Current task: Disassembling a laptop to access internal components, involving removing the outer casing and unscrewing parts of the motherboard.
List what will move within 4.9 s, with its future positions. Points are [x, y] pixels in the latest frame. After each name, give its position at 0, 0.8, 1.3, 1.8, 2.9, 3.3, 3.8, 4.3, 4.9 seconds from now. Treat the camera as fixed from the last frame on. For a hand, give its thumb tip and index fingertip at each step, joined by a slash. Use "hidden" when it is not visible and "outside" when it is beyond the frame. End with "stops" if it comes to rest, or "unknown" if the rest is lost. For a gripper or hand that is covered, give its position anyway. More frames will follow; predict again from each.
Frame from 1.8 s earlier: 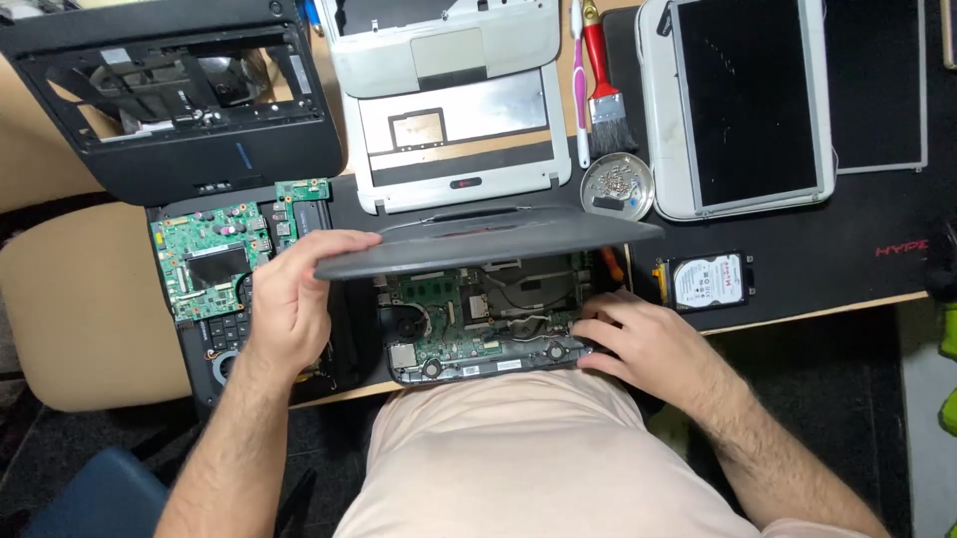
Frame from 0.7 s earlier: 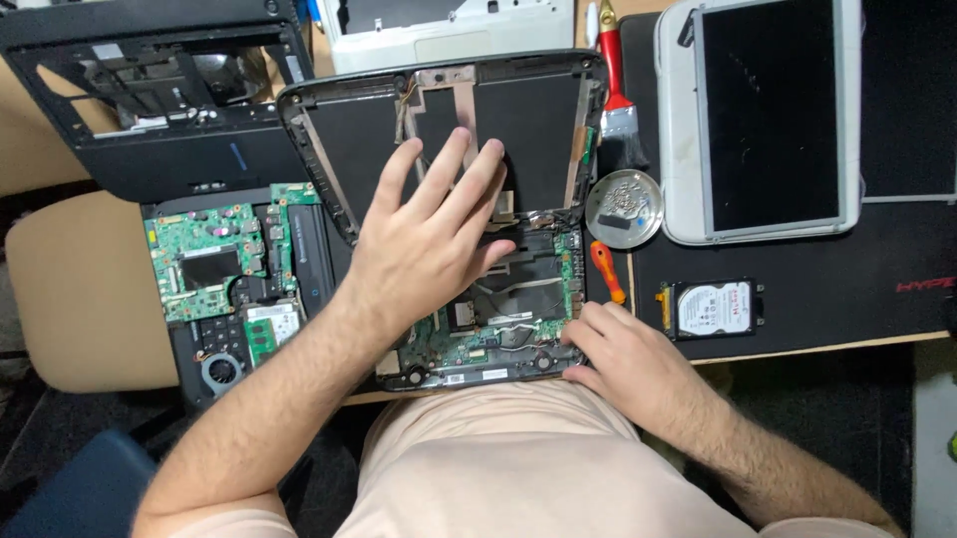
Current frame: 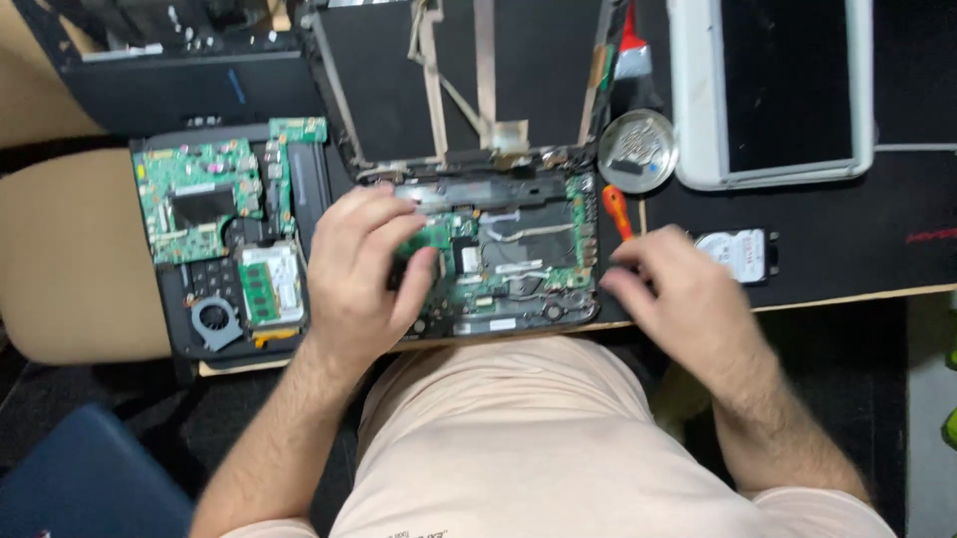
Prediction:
orange screwdriver: [621, 220] [661, 240] [473, 208] [482, 201] [478, 201] [486, 193] [519, 192] [512, 196] [380, 196]
left hand: [432, 245]/[424, 213] [433, 301]/[409, 279] [496, 307]/[456, 250] [496, 306]/[450, 243] [495, 304]/[452, 244] [495, 306]/[452, 243] [497, 308]/[463, 249] [434, 320]/[423, 323] [456, 313]/[382, 252]
right hand: [611, 273]/[615, 256] [631, 254]/[649, 237] [458, 228]/[455, 207] [465, 217]/[471, 199] [447, 218]/[458, 214] [458, 210]/[470, 202] [487, 205]/[500, 196] [479, 212]/[492, 200] [370, 226]/[363, 200]

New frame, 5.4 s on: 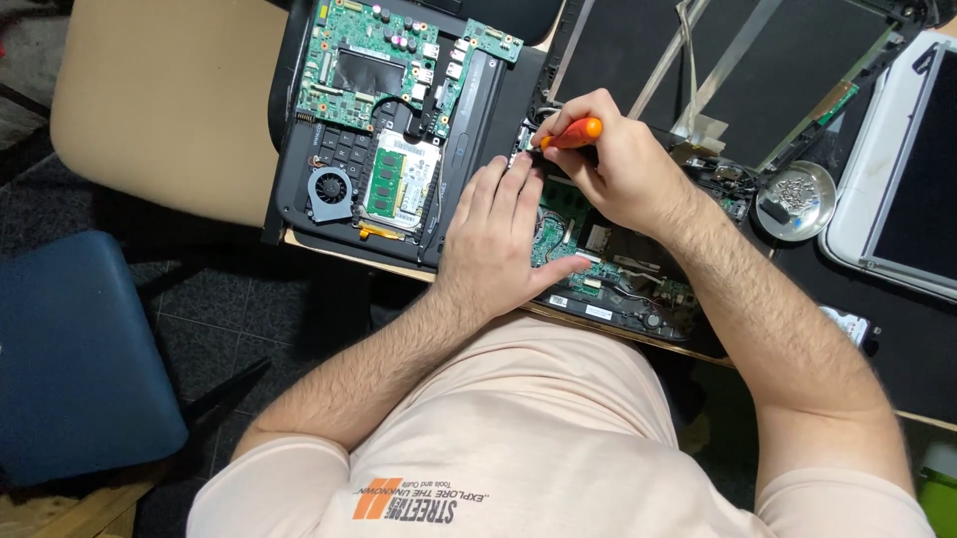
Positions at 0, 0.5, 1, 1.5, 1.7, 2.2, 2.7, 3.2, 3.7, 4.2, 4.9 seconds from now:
orange screwdriver: [568, 136] [557, 158] [571, 143] [561, 147] [573, 136] [577, 117] [571, 113] [568, 124] [562, 128] [601, 113] [670, 109]
left hand: [591, 260]/[535, 174] [589, 259]/[534, 184] [590, 258]/[538, 175] [589, 258]/[537, 175] [591, 259]/[536, 171] [592, 258]/[537, 168] [591, 257]/[535, 169] [591, 255]/[536, 177] [590, 256]/[535, 177] [575, 204]/[534, 132] [515, 179]/[495, 125]
right hand: [557, 149]/[560, 122] [546, 160]/[544, 152] [553, 157]/[561, 135] [549, 155]/[550, 142] [557, 150]/[562, 124] [561, 130]/[572, 107] [557, 131]/[564, 105] [554, 146]/[558, 115] [548, 146]/[554, 112] [570, 123]/[601, 103] [628, 133]/[670, 96]

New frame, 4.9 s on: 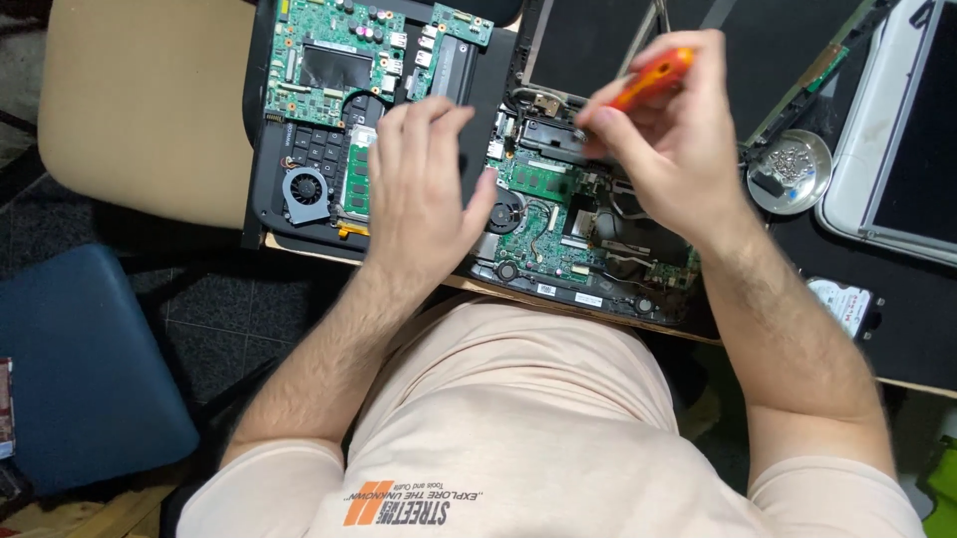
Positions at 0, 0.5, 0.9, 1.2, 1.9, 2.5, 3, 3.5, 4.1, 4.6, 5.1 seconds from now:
orange screwdriver: [640, 85] [677, 233] [602, 285] [605, 290] [605, 281] [616, 287] [680, 294] [656, 284] [650, 294] [653, 300] [784, 303]
left hand: [490, 168]/[463, 113] [524, 255]/[514, 251] [530, 250]/[533, 248] [532, 247]/[532, 247] [540, 248]/[538, 244] [538, 245]/[533, 244] [568, 250]/[569, 252] [579, 249]/[577, 252] [579, 251]/[576, 256] [584, 251]/[585, 251] [595, 259]/[592, 251]
right hand: [600, 114]/[638, 71] [656, 243]/[691, 213] [575, 279]/[605, 280] [575, 278]/[585, 282] [581, 268]/[592, 275] [588, 271]/[602, 281] [643, 283]/[673, 287] [618, 275]/[657, 278] [611, 279]/[645, 284] [615, 280]/[653, 289] [749, 278]/[811, 294]

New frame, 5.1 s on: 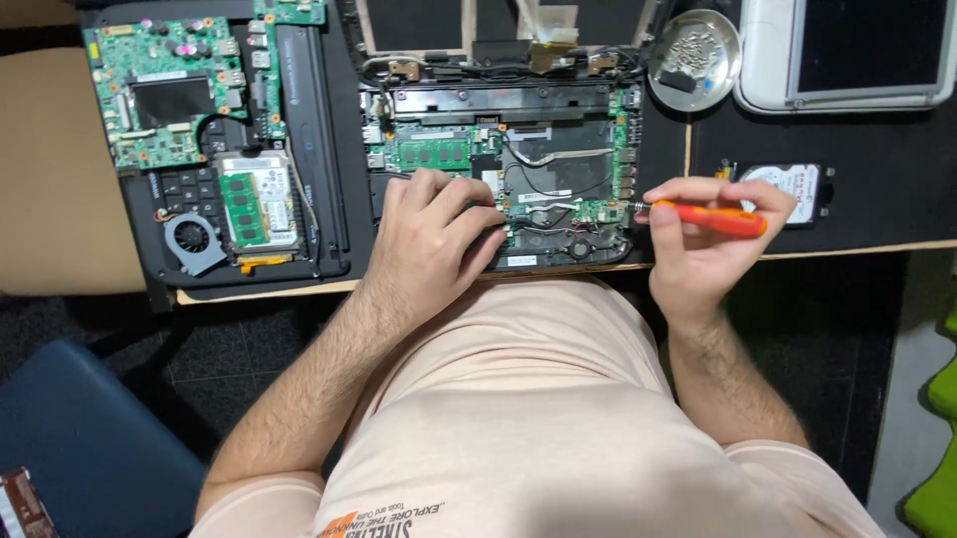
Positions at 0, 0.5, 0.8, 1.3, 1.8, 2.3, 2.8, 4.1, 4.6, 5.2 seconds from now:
orange screwdriver: [703, 218] [663, 217] [638, 216] [583, 217] [586, 221] [599, 216] [655, 210] [683, 207] [683, 207] [715, 208]
left hand: [504, 227]/[496, 220] [529, 215]/[526, 209] [504, 199]/[506, 199] [514, 215]/[506, 224] [510, 215]/[505, 223] [512, 217]/[506, 222] [550, 205]/[541, 209] [553, 194]/[545, 201] [556, 197]/[541, 204] [585, 195]/[570, 200]
right hand: [662, 201]/[726, 201] [621, 206]/[669, 202] [592, 204]/[635, 202] [548, 204]/[580, 211] [549, 206]/[580, 215] [555, 201]/[591, 210] [610, 191]/[650, 201] [637, 194]/[673, 197] [639, 195]/[673, 197] [673, 192]/[677, 188]

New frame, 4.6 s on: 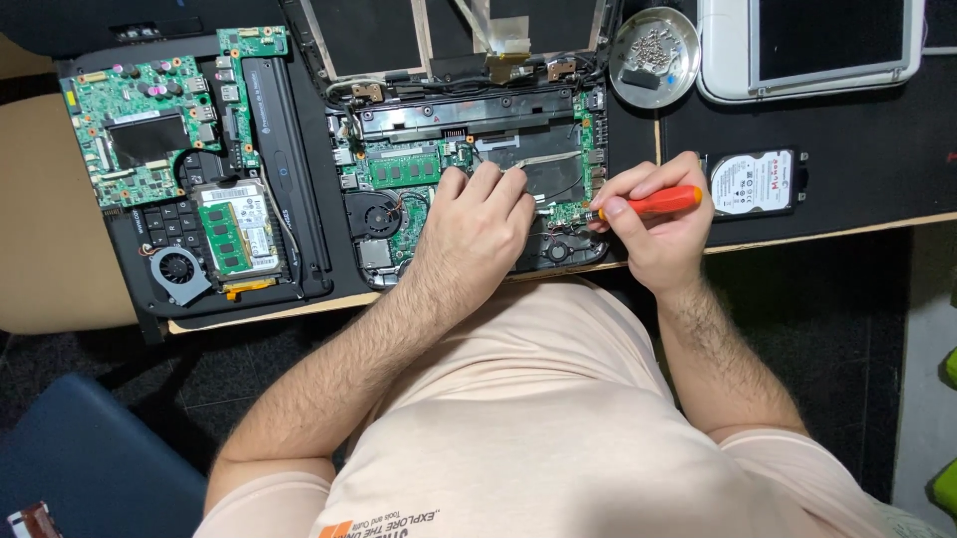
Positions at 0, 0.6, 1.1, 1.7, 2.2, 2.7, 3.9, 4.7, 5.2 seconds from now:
orange screwdriver: [652, 203] [685, 202] [625, 211] [738, 18] [754, 39] [688, 211] [675, 194] [669, 192] [652, 203]
left hand: [528, 202]/[513, 210] [553, 198]/[539, 204] [568, 205]/[558, 201] [453, 238]/[450, 237] [460, 237]/[455, 234] [466, 235]/[448, 259] [493, 226]/[486, 228] [515, 208]/[518, 200] [547, 221]/[546, 209]
right hand: [608, 195]/[642, 194] [641, 189]/[647, 184] [583, 200]/[583, 202] [706, 15]/[737, 46] [723, 28]/[733, 56] [672, 199]/[666, 192] [630, 199]/[654, 174] [626, 202]/[656, 173] [605, 215]/[666, 177]

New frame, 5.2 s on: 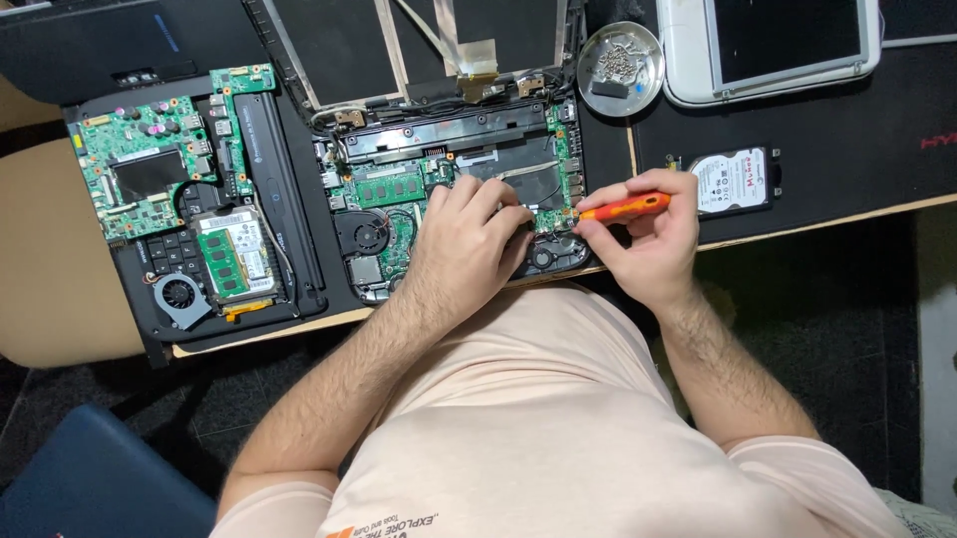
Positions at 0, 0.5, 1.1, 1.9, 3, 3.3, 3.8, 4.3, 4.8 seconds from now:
orange screwdriver: [622, 208] [611, 234] [605, 249] [604, 248] [631, 212] [631, 208] [631, 209] [642, 208] [622, 218]
left hand: [525, 231]/[522, 220] [540, 215]/[532, 213] [544, 213]/[527, 216] [544, 208]/[528, 219] [548, 216]/[545, 219] [551, 218]/[546, 218] [542, 224]/[544, 215] [536, 221]/[545, 221] [523, 234]/[515, 213]
right hand: [579, 222]/[633, 183] [567, 229]/[616, 229] [563, 238]/[608, 245] [564, 236]/[603, 245] [588, 213]/[636, 202] [589, 216]/[635, 196] [590, 214]/[637, 196] [597, 214]/[649, 194] [577, 218]/[634, 203]

